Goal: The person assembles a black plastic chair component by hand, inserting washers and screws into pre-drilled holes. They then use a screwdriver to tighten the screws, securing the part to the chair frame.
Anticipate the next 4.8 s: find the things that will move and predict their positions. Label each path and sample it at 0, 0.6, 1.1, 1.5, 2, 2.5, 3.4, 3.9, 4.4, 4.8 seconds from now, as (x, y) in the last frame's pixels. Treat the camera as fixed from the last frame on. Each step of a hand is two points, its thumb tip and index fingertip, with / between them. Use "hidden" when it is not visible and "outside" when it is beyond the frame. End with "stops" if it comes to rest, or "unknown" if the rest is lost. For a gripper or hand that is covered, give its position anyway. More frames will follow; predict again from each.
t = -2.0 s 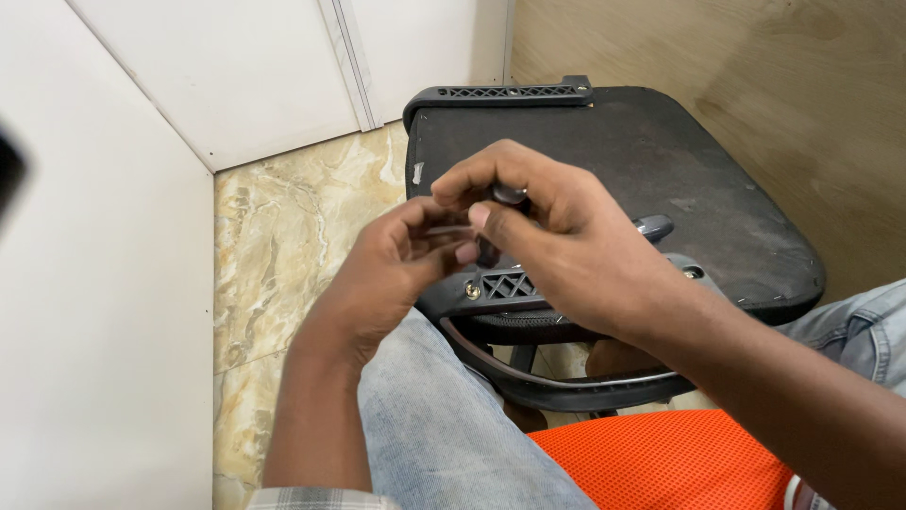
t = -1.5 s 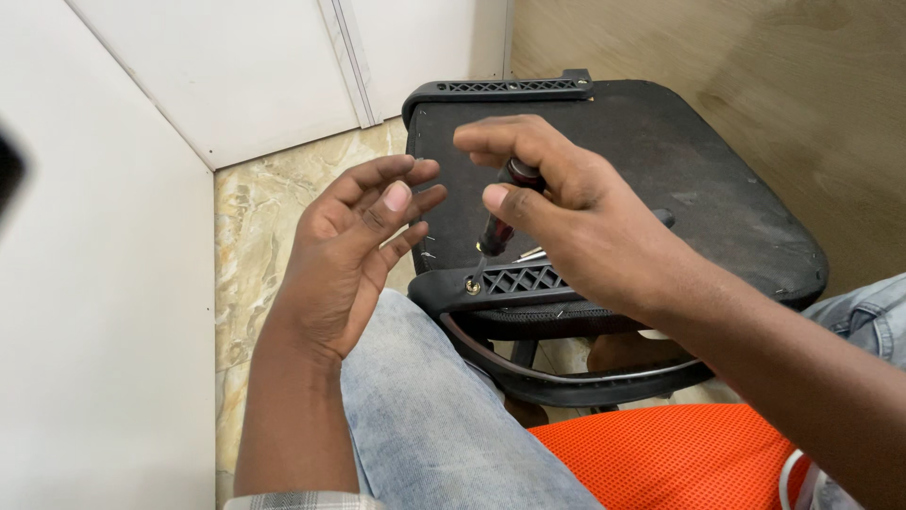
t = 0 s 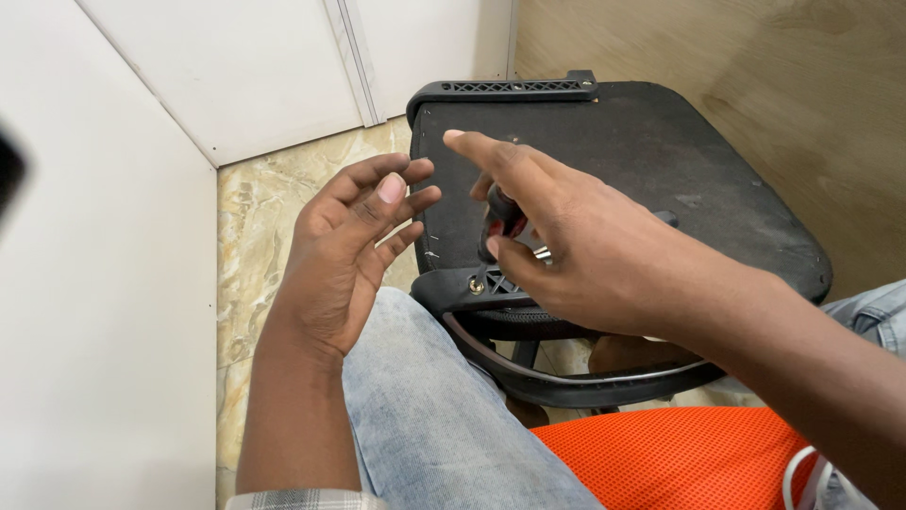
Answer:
black and red screwdriver: (501, 222) (494, 225) (489, 232) (489, 230) (521, 227) (506, 226) (472, 260) (476, 262) (487, 242) (486, 244)
left hand: (394, 182)/(407, 164) (394, 181)/(405, 164) (401, 179)/(412, 164) (461, 307)/(462, 262) (469, 324)/(464, 276) (474, 330)/(467, 284) (481, 308)/(466, 293) (477, 287)/(482, 290) (484, 313)/(475, 294) (489, 318)/(479, 292)
right hand: (478, 242)/(441, 124) (475, 242)/(425, 166) (454, 260)/(404, 171) (483, 256)/(439, 170) (522, 239)/(493, 168) (510, 227)/(477, 147) (466, 278)/(416, 220) (484, 286)/(401, 222) (491, 261)/(451, 213) (496, 254)/(458, 205)

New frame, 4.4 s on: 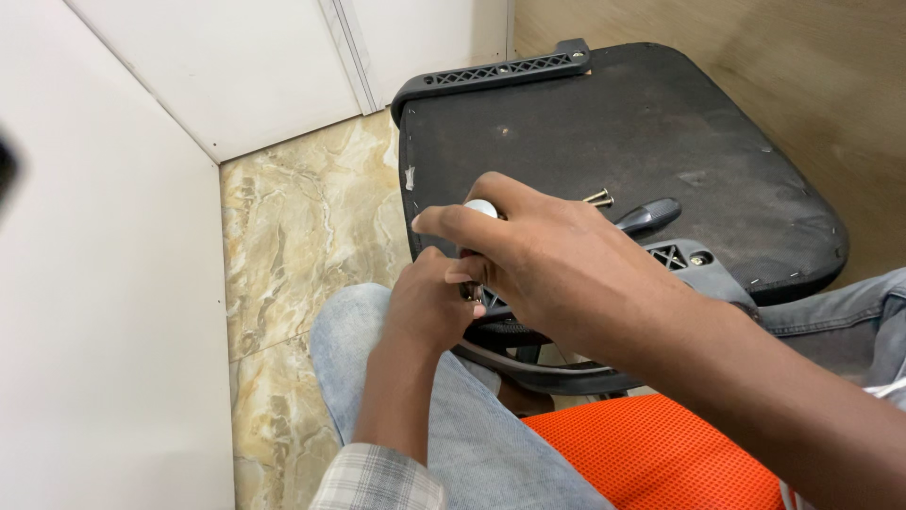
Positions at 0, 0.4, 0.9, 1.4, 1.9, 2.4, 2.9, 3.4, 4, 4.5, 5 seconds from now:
black and red screwdriver: (474, 246) (473, 248) (473, 248) (488, 241) (475, 256) (471, 255) (472, 255) (468, 255) (462, 258) (450, 264) (444, 267)
left hand: (483, 311)/(473, 291) (488, 315)/(477, 289) (494, 323)/(480, 308) (512, 303)/(508, 279) (517, 287)/(511, 262) (478, 283)/(483, 265) (487, 275)/(475, 253) (478, 279)/(472, 233) (486, 279)/(484, 261) (482, 289)/(470, 293) (483, 292)/(469, 284)
right hand: (479, 266)/(437, 217) (484, 259)/(444, 209) (485, 266)/(425, 227) (479, 259)/(477, 204) (487, 275)/(461, 229) (482, 264)/(444, 222) (492, 268)/(435, 222) (482, 269)/(427, 212) (491, 257)/(426, 215) (477, 264)/(416, 231) (457, 289)/(390, 232)

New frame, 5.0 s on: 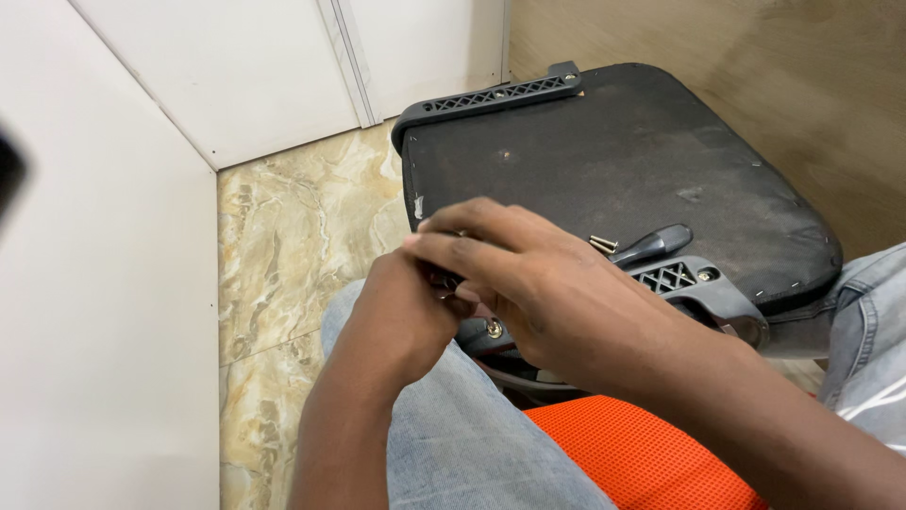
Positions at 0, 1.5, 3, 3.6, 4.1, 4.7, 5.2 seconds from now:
black and red screwdriver: (446, 275) (466, 278) (496, 293) (477, 289) (466, 293) (480, 294) (479, 291)
left hand: (483, 298)/(468, 291) (499, 310)/(486, 277) (513, 325)/(519, 314) (507, 309)/(512, 300) (495, 304)/(510, 291) (504, 313)/(507, 294) (503, 317)/(515, 279)
right hand: (461, 295)/(396, 240) (489, 313)/(440, 249) (528, 340)/(538, 299) (517, 325)/(539, 296) (522, 336)/(528, 285) (482, 329)/(527, 287) (483, 315)/(527, 287)

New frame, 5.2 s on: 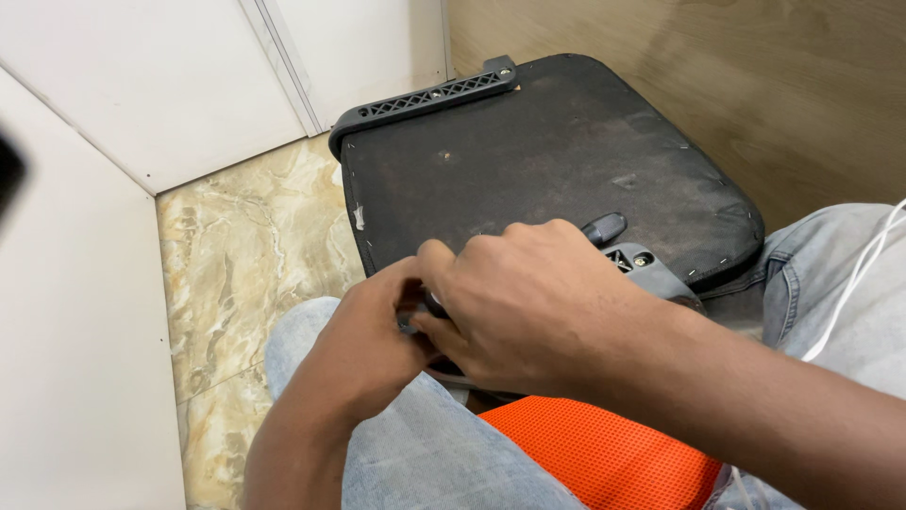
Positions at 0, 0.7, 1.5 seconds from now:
left hand: (459, 329)/(468, 288) (456, 304)/(461, 275) (468, 314)/(450, 274)
right hand: (436, 328)/(481, 296) (459, 309)/(419, 277) (483, 371)/(424, 266)

